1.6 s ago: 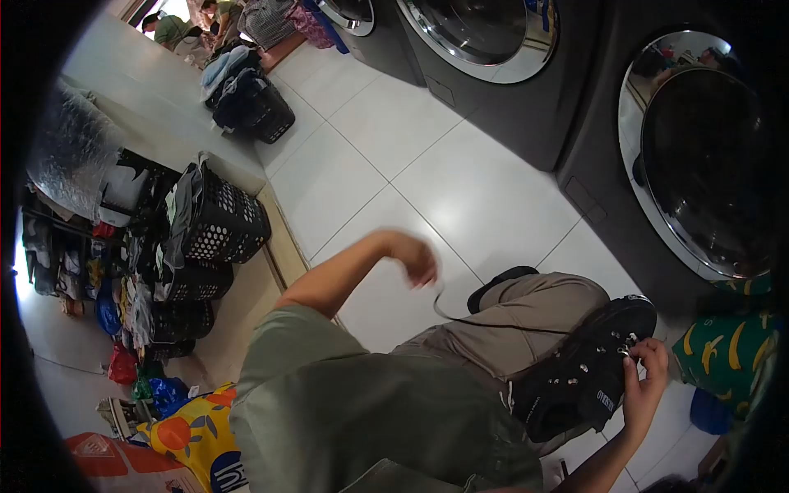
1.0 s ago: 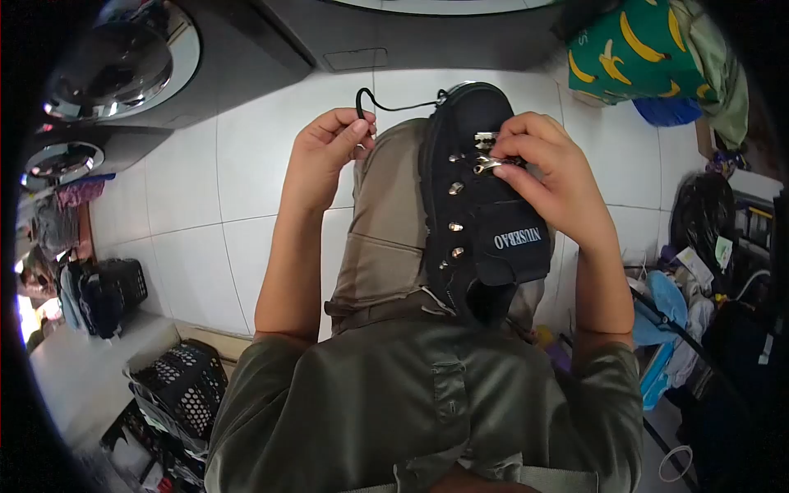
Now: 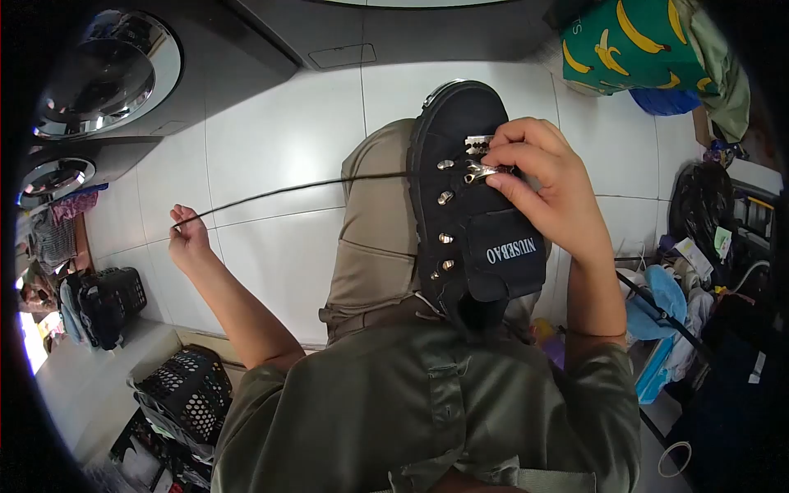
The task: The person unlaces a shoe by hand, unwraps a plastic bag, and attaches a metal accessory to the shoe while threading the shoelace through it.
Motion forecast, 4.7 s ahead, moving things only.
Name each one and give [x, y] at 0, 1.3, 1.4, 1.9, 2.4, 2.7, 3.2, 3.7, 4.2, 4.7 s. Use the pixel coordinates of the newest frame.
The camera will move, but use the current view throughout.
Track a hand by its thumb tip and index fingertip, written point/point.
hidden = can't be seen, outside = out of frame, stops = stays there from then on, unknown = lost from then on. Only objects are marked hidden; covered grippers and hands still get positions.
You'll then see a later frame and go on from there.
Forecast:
black shoelace: [296, 187] [318, 220] [326, 164] [375, 124] [377, 124] [376, 126] [381, 128] [380, 131] [376, 130] [364, 134]
silver bone-shaped shoe accessory: [482, 171] [480, 169] [479, 169] [481, 168] [481, 173] [483, 172] [486, 173] [485, 174] [483, 165] [482, 154]
left hand: [171, 228]/[172, 217] [226, 216]/[224, 218] [261, 192]/[258, 187] [438, 185]/[433, 178] [443, 184]/[437, 182] [439, 186]/[435, 179] [427, 185]/[422, 174] [423, 185]/[419, 177] [426, 183]/[422, 179] [422, 193]/[415, 193]
right hand: [496, 181]/[497, 164] [497, 178]/[497, 161] [496, 176]/[495, 160] [495, 177]/[496, 159] [497, 180]/[498, 163] [496, 180]/[497, 161] [532, 192]/[544, 141] [514, 189]/[513, 159] [506, 176]/[513, 160] [506, 162]/[505, 146]

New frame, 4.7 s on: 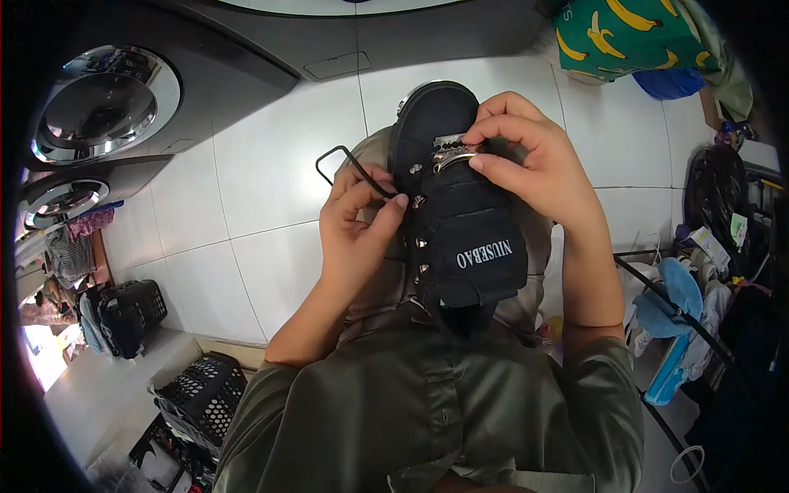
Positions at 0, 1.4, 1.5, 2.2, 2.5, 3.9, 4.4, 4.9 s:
black NIUSEBAO shoe: [456, 206] [449, 203] [447, 204] [442, 205] stops
black shoelace: [339, 148] [350, 131] [338, 133] [320, 151] [320, 149] [337, 140] [336, 143] [350, 132]
silver bone-shaped shoe accessory: [455, 157] [448, 159] [446, 159] [437, 154] stops
left hand: [401, 201]/[395, 201] [387, 178]/[393, 174] [378, 181]/[381, 175] [405, 167]/[419, 184] [398, 162]/[411, 185] [387, 189]/[387, 181] [386, 188]/[382, 181] [406, 171]/[403, 163]
right hand: [480, 163]/[478, 146] [457, 169]/[453, 150] stops

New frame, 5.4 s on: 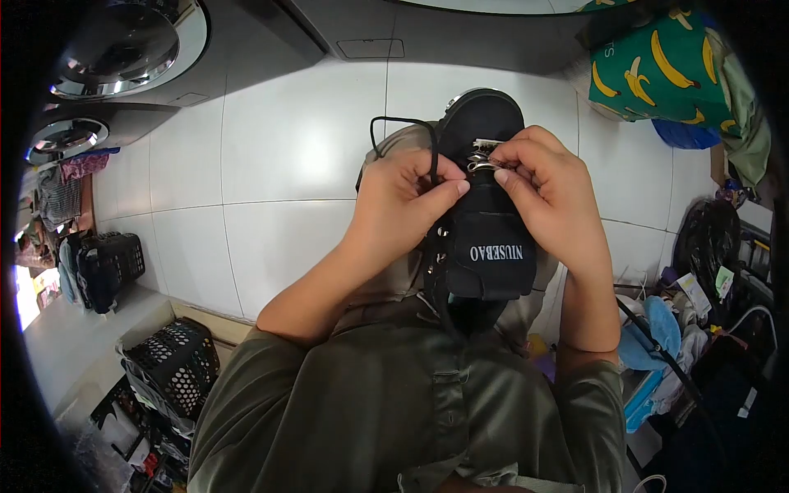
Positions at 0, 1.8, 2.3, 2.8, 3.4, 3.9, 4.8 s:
black shoelace: [403, 120] [389, 126] [390, 122] [405, 111] [398, 136] [488, 154] [348, 165]
silver bone-shaped shoe accessory: [485, 165] [489, 165] [490, 163] [487, 164] [487, 160] [508, 156] [490, 157]
left hand: [462, 188]/[458, 179] [471, 178]/[462, 174] [470, 170]/[465, 163] [482, 170]/[464, 139] [431, 175]/[355, 128] [488, 161]/[490, 146] [162, 190]/[162, 185]
right hand: [504, 174]/[504, 160] [505, 173]/[507, 162] [506, 176]/[490, 152] [494, 170]/[485, 151] [497, 164]/[497, 153] [518, 165]/[517, 135] [507, 170]/[513, 162]

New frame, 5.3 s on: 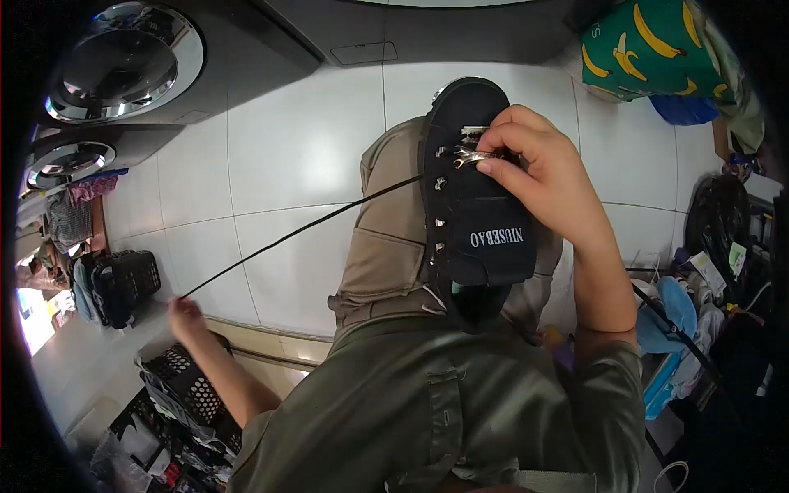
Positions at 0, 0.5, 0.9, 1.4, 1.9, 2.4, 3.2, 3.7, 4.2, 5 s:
black NIUSEBAO shoe: [476, 201] [477, 201] [481, 200] [471, 216] stops
black shoelace: [302, 229] [425, 175] [442, 167] [417, 168] [428, 172] [601, 217] stops
silver bone-shaped shoe accessory: [472, 157] [489, 164] [495, 151] [479, 158] [479, 158] [479, 158] hidden hidden hidden hidden
clear plastic bag: hidden hidden hidden hidden hidden [563, 271] [660, 288] [664, 258] [654, 250] [656, 219]
left hand: [172, 297]/[171, 295] [432, 187]/[426, 170] [447, 179]/[437, 170] [399, 179]/[397, 177] [413, 173]/[418, 156] [350, 126]/[351, 108] [686, 203]/[656, 158] [676, 226]/[667, 217] [690, 251]/[684, 233] [680, 176]/[660, 172]
right hand: [491, 167]/[490, 151] [531, 185]/[534, 165] [531, 145]/[540, 142] [548, 168]/[554, 167] [545, 189]/[545, 166] [598, 262]/[594, 260] [654, 305]/[655, 276] [650, 298]/[655, 258] [639, 234]/[644, 207] [640, 234]/[633, 205]

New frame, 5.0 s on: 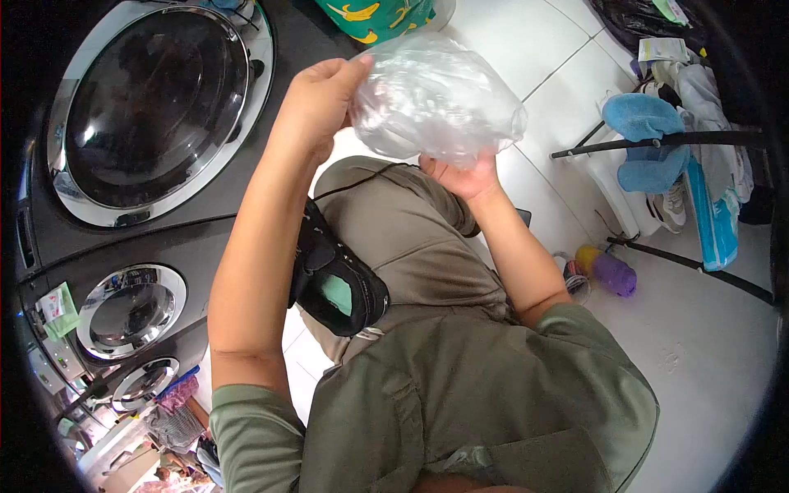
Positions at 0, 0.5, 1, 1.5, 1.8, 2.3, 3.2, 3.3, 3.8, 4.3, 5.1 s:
black NIUSEBAO shoe: [323, 261] [323, 261] [323, 261] [323, 261] [323, 261] [323, 261] [323, 261] [323, 261] [323, 261] [323, 261] [310, 281]
clear plastic bag: [434, 101] [442, 112] [425, 130] [435, 145] [437, 145] [425, 145] [434, 182] [409, 141] [500, 151] hidden hidden
pair of silver metal shoe accessories: hidden hidden hidden hidden hidden hidden hidden [471, 187] hidden hidden [487, 156]
left hand: [369, 60]/[371, 78] [431, 136]/[427, 107] [412, 122]/[412, 105] [446, 111]/[435, 103] [448, 105]/[433, 98] [438, 67]/[435, 72] [407, 151]/[437, 109] [366, 128]/[389, 98] [385, 145]/[380, 44] [206, 226]/[179, 193] [282, 319]/[252, 292]
right hand: [483, 116]/[436, 109] [464, 110]/[429, 106] [465, 105]/[429, 98] [474, 100]/[418, 105] [469, 107]/[423, 104] [440, 121]/[399, 124] [426, 143]/[406, 121] [450, 136]/[430, 112] [504, 155]/[504, 143] [584, 138]/[587, 139] [456, 134]/[452, 128]

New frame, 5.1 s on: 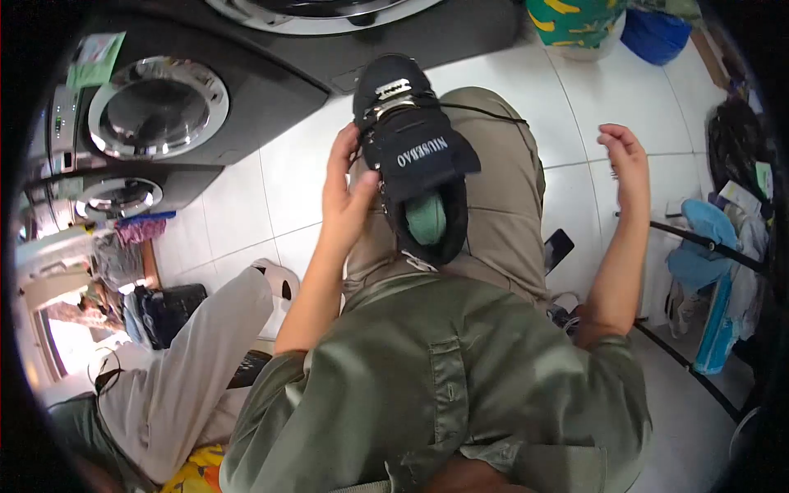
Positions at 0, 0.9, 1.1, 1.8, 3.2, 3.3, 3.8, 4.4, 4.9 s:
black NIUSEBAO shoe: [412, 160] [399, 105] [413, 124] [417, 133] stops
pair of silver metal shoe accessories: [613, 168] hidden hidden [464, 61] [412, 98] [412, 98] [388, 83] [369, 75] [374, 78]
left hand: [374, 171]/[355, 129] [400, 154]/[377, 102] [416, 170]/[419, 153] [391, 134]/[377, 103] [392, 98]/[405, 100] [392, 98]/[405, 99] [401, 96]/[406, 94] [380, 83]/[388, 77] [386, 83]/[393, 77]
right hand: [603, 136]/[600, 132] [483, 126]/[484, 96] [424, 91]/[419, 71] [479, 36]/[463, 19] [433, 91]/[425, 72] [433, 91]/[426, 71] [400, 68]/[393, 52] [395, 83]/[377, 57] [399, 78]/[377, 56]

